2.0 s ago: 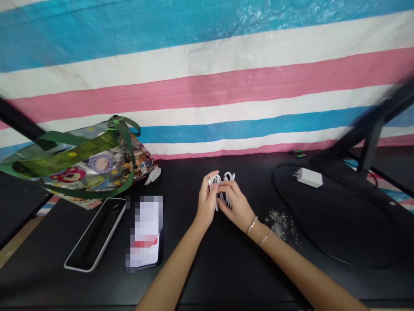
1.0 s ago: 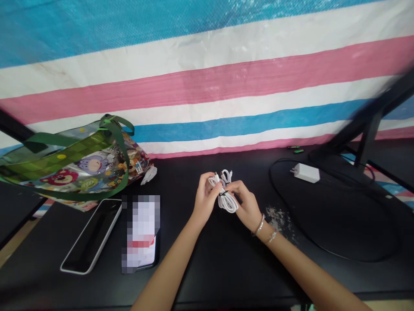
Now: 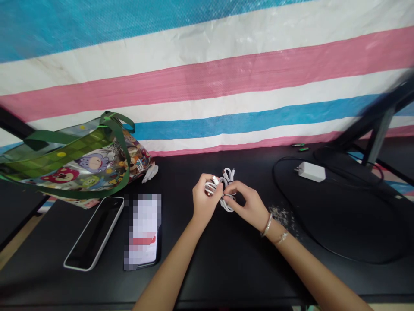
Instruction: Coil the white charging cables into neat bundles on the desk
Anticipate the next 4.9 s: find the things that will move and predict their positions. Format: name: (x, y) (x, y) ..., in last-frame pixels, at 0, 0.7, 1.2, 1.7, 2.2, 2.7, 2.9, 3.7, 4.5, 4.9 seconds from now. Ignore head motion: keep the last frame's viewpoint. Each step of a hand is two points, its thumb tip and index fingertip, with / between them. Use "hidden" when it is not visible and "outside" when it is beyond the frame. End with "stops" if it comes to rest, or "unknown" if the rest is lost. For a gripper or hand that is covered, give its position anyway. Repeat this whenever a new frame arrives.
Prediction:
white charging cable: (219, 194) (218, 192) (216, 189) (210, 185) (224, 193) (226, 189) (226, 191) (223, 190) (222, 196) (223, 192)
black twist tie: (224, 196) (230, 192) (246, 176) hidden hidden hidden hidden hidden hidden hidden
left hand: (220, 185)/(216, 183) (217, 180)/(215, 178) (212, 176)/(209, 177) (202, 171)/(201, 174) (225, 186)/(220, 180) (226, 185)/(225, 177) (225, 183)/(226, 177) (218, 176)/(216, 174) (223, 178)/(221, 173) (219, 177)/(216, 171)
right hand: (223, 194)/(224, 197) (229, 187)/(231, 196) (244, 172)/(245, 178) (245, 174)/(245, 179) (217, 204)/(220, 191) (226, 190)/(223, 186) (228, 189)/(221, 188) (243, 175)/(233, 175) (222, 198)/(224, 188) (224, 194)/(227, 185)

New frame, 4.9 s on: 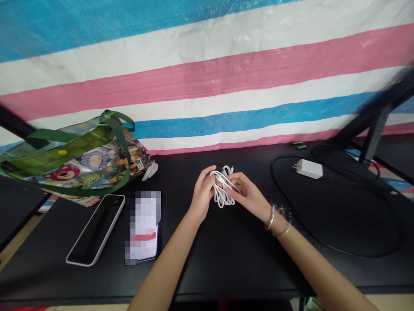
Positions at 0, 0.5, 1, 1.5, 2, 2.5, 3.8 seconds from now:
white charging cable: (222, 188) (222, 186) (223, 182) (230, 178) (232, 179) (226, 186) (251, 196)
left hand: (218, 174)/(215, 168) (217, 172)/(214, 164) (218, 173)/(215, 164) (216, 173)/(211, 165) (218, 174)/(213, 165) (228, 180)/(221, 173) (157, 202)/(166, 197)
right hand: (222, 190)/(226, 182) (226, 191)/(227, 181) (229, 183)/(237, 176) (242, 174)/(250, 170) (248, 173)/(250, 168) (237, 180)/(235, 178) (236, 181)/(241, 178)

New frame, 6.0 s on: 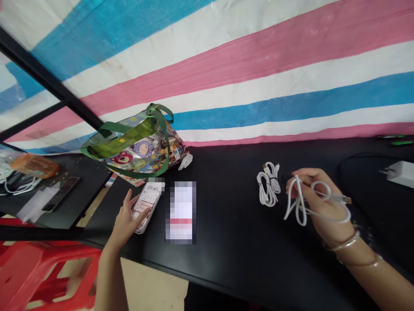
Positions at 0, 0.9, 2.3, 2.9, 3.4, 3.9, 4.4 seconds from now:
white charging cable: (309, 200) (303, 205) (307, 204) (312, 202) (310, 205) (303, 208) (298, 206)
left hand: (148, 206)/(131, 188) (143, 208)/(134, 188) (150, 210)/(139, 188) (154, 204)/(141, 187) (156, 202)/(141, 188) (260, 206)/(260, 182) (306, 232)/(286, 187)
right hand: (287, 180)/(294, 177) (279, 182)/(287, 181) (283, 181)/(292, 179) (293, 179)/(302, 177) (293, 183)/(296, 178) (284, 183)/(287, 184) (285, 186)/(291, 186)

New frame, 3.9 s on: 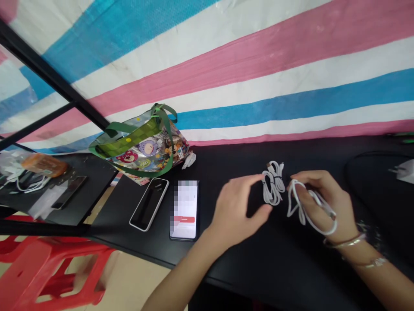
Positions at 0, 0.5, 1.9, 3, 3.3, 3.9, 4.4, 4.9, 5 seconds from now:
white charging cable: (308, 206) (303, 204) (282, 186) (283, 186) (283, 186) (282, 186) (282, 192) stops
left hand: (264, 203)/(264, 179) (311, 230)/(291, 185) (285, 185)/(266, 188) (278, 184)/(268, 179) (282, 187)/(271, 183) (281, 181)/(265, 189) (280, 180)/(265, 190) (278, 183)/(265, 184) (277, 183)/(265, 183)
right hand: (288, 180)/(292, 182) (290, 184)/(296, 184) (283, 182)/(295, 192) (305, 170)/(306, 186) (295, 178)/(296, 183) (298, 179)/(296, 184) (318, 163)/(321, 171) (326, 164)/(324, 169) (340, 160)/(338, 166)

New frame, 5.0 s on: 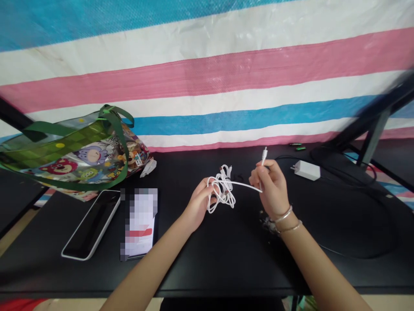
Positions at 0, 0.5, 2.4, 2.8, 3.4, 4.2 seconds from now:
white charging cable: (223, 191) (226, 187) (255, 250) (263, 221) (261, 203) (231, 229)
right hand: (256, 165)/(258, 169) (272, 159)/(267, 165) (413, 191)/outside outside (372, 150)/(387, 166) (267, 161)/(256, 165)

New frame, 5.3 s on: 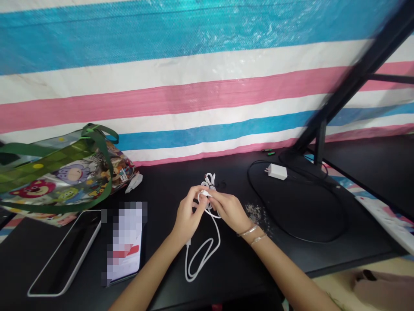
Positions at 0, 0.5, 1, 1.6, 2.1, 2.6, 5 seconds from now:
white charging cable: (206, 233) (205, 232) (206, 229) (204, 222) (204, 216) (213, 214) (213, 209)
left hand: (205, 196)/(208, 193) (200, 195)/(203, 197) (199, 194)/(203, 196) (195, 191)/(198, 194) (197, 190)/(203, 189) (216, 206)/(218, 212) (210, 196)/(206, 207)
right hand: (209, 197)/(197, 193) (206, 200)/(198, 199) (208, 198)/(201, 196) (207, 199)/(205, 197) (213, 191)/(208, 195) (218, 187)/(215, 191) unknown

